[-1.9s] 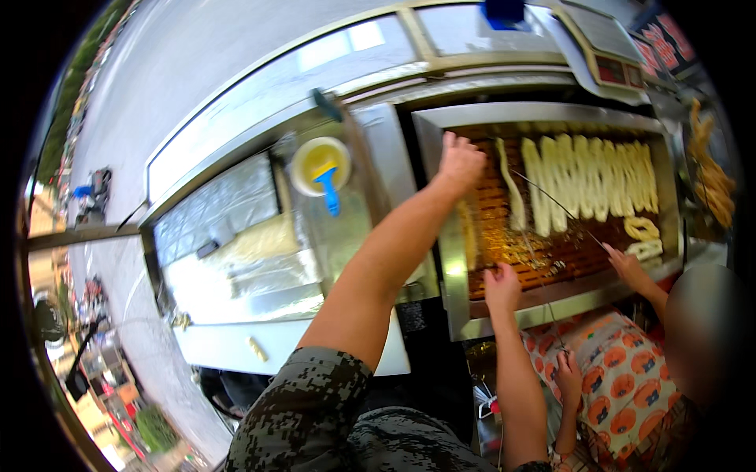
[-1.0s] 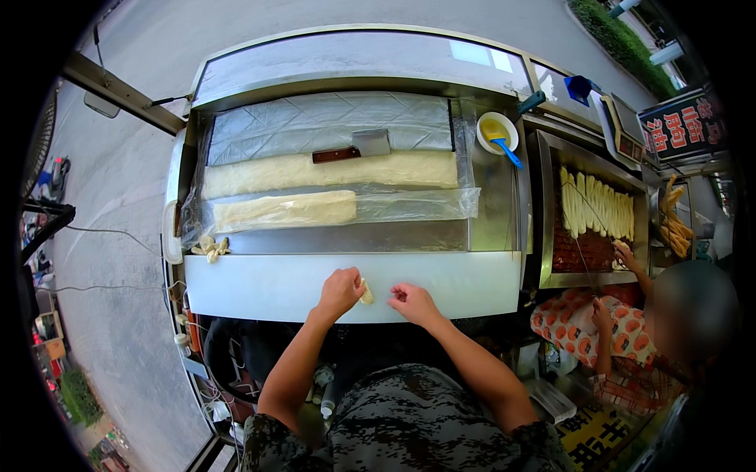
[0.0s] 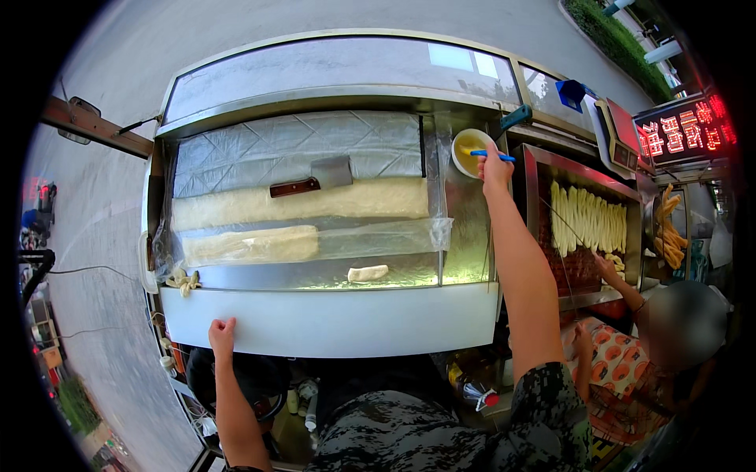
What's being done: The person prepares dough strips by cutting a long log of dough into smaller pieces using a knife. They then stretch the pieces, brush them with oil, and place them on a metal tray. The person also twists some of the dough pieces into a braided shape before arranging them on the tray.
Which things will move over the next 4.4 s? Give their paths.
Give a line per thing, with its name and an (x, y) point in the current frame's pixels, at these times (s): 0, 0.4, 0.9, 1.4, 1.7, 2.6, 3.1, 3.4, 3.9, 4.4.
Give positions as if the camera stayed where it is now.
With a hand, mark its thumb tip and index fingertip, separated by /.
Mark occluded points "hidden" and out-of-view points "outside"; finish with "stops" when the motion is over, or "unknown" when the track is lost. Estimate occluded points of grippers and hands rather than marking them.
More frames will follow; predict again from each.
blue-handled oil brush: (487, 153) (496, 187) (372, 292) (285, 350) (192, 328) (485, 166) (473, 166) stops
clear plastic film: (310, 242) (310, 242) (310, 242) (310, 242) (310, 242) (310, 242) (307, 244) (307, 242) (305, 233) (291, 207)
left hand: (231, 320)/(226, 330) (235, 319)/(229, 331) (239, 316)/(235, 323) (212, 358)/(211, 356) (204, 363)/(203, 362) (234, 303)/(229, 297) (189, 276)/(186, 264) (189, 269)/(183, 251) (177, 254)/(175, 253) (213, 228)/(213, 222)
right hand: (490, 142)/(488, 149) (511, 184)/(506, 188) (404, 285)/(397, 282) (300, 343)/(300, 337) (191, 328)/(194, 326) (505, 169)/(494, 168) (441, 260)/(432, 243) (445, 232)/(445, 228) (450, 196)/(452, 199) (354, 219)/(350, 207)

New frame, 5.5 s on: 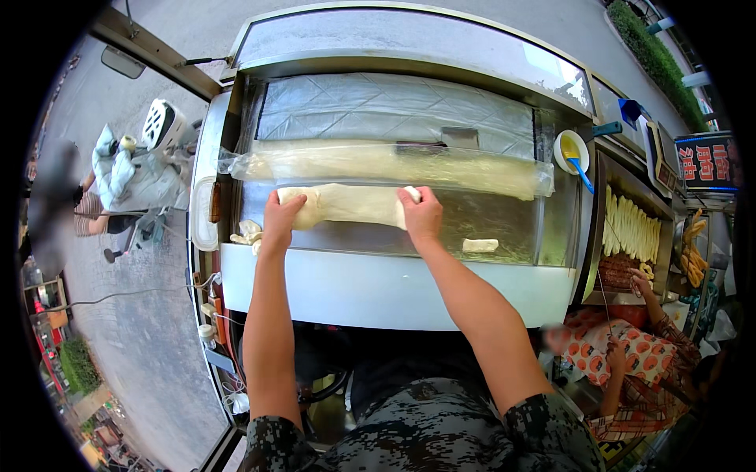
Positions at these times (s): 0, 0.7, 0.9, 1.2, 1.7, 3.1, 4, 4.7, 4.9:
blue-handled oil brush: (576, 164) (576, 164) (576, 164) (576, 164) (576, 164) (533, 269) (373, 313) (455, 315) (522, 314)
long flat dough slab: (351, 204) (427, 303) stops
clear plastic film: (387, 165) (387, 165) (397, 166) (386, 190) (395, 187) (397, 174) stops
left hand: (301, 192)/(294, 191) (316, 216)/(301, 195) (319, 160)/(318, 138) (312, 185)/(311, 186) (268, 180)/(264, 160) (302, 271)/(286, 268) (317, 266)/(302, 262) (312, 266)/(298, 263) (307, 268)/(294, 265)
right hand: (399, 189)/(409, 196) (534, 237)/(540, 224) (528, 169)/(530, 150) (527, 190)/(530, 190) (519, 198)/(524, 201) (545, 267)/(536, 264) (373, 305)/(377, 307) (454, 314)/(454, 310) (522, 312)/(520, 310)

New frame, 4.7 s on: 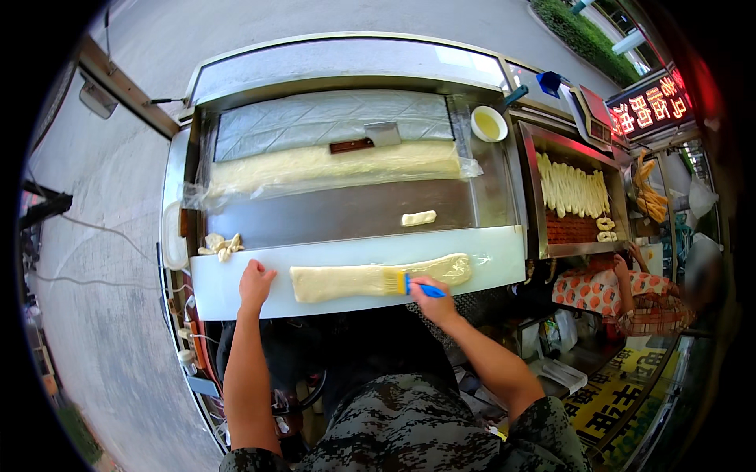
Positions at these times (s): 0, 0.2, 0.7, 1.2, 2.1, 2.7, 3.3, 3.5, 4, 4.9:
blue-handled oil brush: (412, 286) (481, 275) (504, 141) (492, 133) stops
long flat dough slab: (380, 281) (380, 281) (380, 281) (380, 281) (383, 278) (423, 270) (421, 269) (411, 273) (404, 274) (397, 274)
left hand: (273, 272)/(260, 271) (269, 275)/(257, 273) (260, 281)/(249, 280) (255, 282)/(245, 280) (408, 292)/(395, 280) (442, 277)/(436, 271) (417, 278)/(411, 274) (382, 285)/(374, 280) (310, 287)/(301, 284) (291, 277)/(282, 274)
right hand: (412, 286)/(412, 284) (481, 275)/(479, 274) (517, 145)/(507, 143) (489, 214)/(483, 223) (439, 259)/(449, 262) (494, 245)/(502, 243) (453, 280)/(478, 244) (460, 277)/(485, 243) (353, 310)/(379, 265) (470, 270)/(495, 239)

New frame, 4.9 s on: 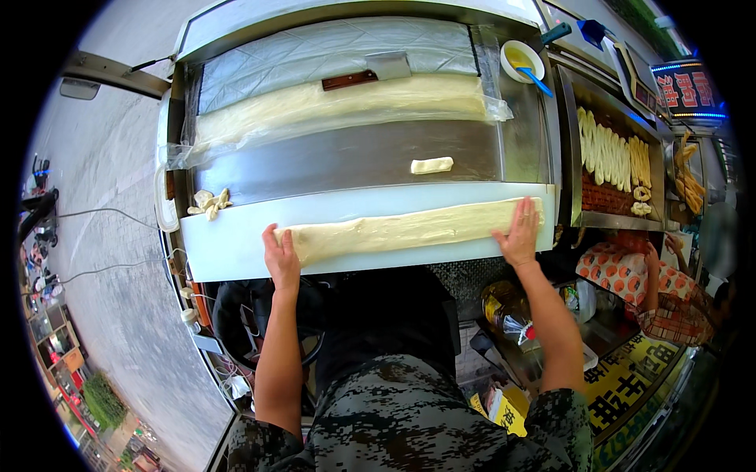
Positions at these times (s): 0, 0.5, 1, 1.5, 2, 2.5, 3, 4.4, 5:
long flat dough slab: (405, 230) (378, 231) (374, 230) (395, 230) (408, 230) stops
thin skewer: hidden hidden hidden hidden hidden (514, 164) (388, 251) (240, 201) hidden
left hand: (284, 230)/(276, 226) (239, 229)/(235, 226) (212, 237)/(213, 238) (289, 203)/(288, 197) (536, 168)/(527, 165) (453, 200)/(458, 197) (321, 273)/(326, 268) (247, 211)/(241, 192) (343, 89)/(348, 71)
right hand: (492, 231)/(524, 199) (357, 257)/(389, 209) (286, 285)/(292, 233) (474, 250)/(498, 206) (500, 240)/(525, 204) (498, 240)/(527, 205) (431, 259)/(454, 214) (328, 274)/(342, 225) (493, 249)/(518, 210)

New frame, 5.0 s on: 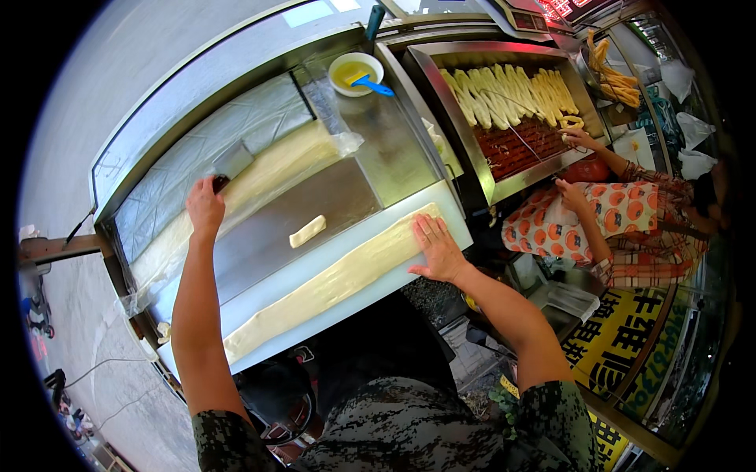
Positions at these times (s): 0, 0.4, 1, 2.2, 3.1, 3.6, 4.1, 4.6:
wooden-handled dough knife: (224, 172) (229, 175) (417, 219) (473, 211) (464, 216) (447, 236) (440, 229) (415, 222)
long flat dough slab: (334, 283) (334, 283) (334, 283) (334, 283) (334, 283) (334, 283) (323, 291) (320, 294)
left hand: (215, 196)/(212, 177) (218, 196)/(215, 189) (409, 234)/(399, 225) (415, 195)/(405, 191) (242, 240)/(250, 239) (282, 273)/(264, 258) (396, 265)/(375, 224) (394, 267)/(373, 227)
right hand: (410, 270)/(416, 222) (413, 255)/(424, 208) (441, 251)/(443, 245) (471, 221)/(473, 217) (466, 224)/(470, 219) (449, 243)/(456, 242) (448, 240)/(450, 235) (421, 231)/(425, 226)

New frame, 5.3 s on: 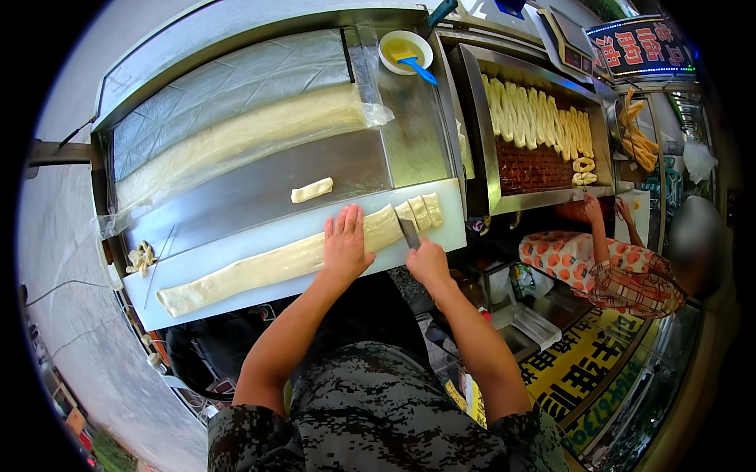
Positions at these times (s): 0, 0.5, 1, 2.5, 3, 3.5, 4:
wooden-handled dough knife: (410, 234) (392, 223) (370, 219) (337, 249) (332, 259) (329, 261) (310, 259)
long flat dough slab: (291, 260) (277, 264) (262, 269) (228, 280) (221, 283) (213, 286) (205, 290)
left hand: (368, 253)/(358, 209) (357, 257)/(345, 213) (346, 264)/(332, 220) (321, 271)/(301, 228) (312, 274)/(290, 232) (299, 281)/(274, 238) (284, 284)/(255, 242)
right hand: (413, 246)/(416, 242) (393, 235)/(397, 232) (378, 234)/(380, 230) (342, 265)/(346, 262) (335, 274)/(339, 268) (335, 277)/(338, 272) (316, 272)/(322, 266)

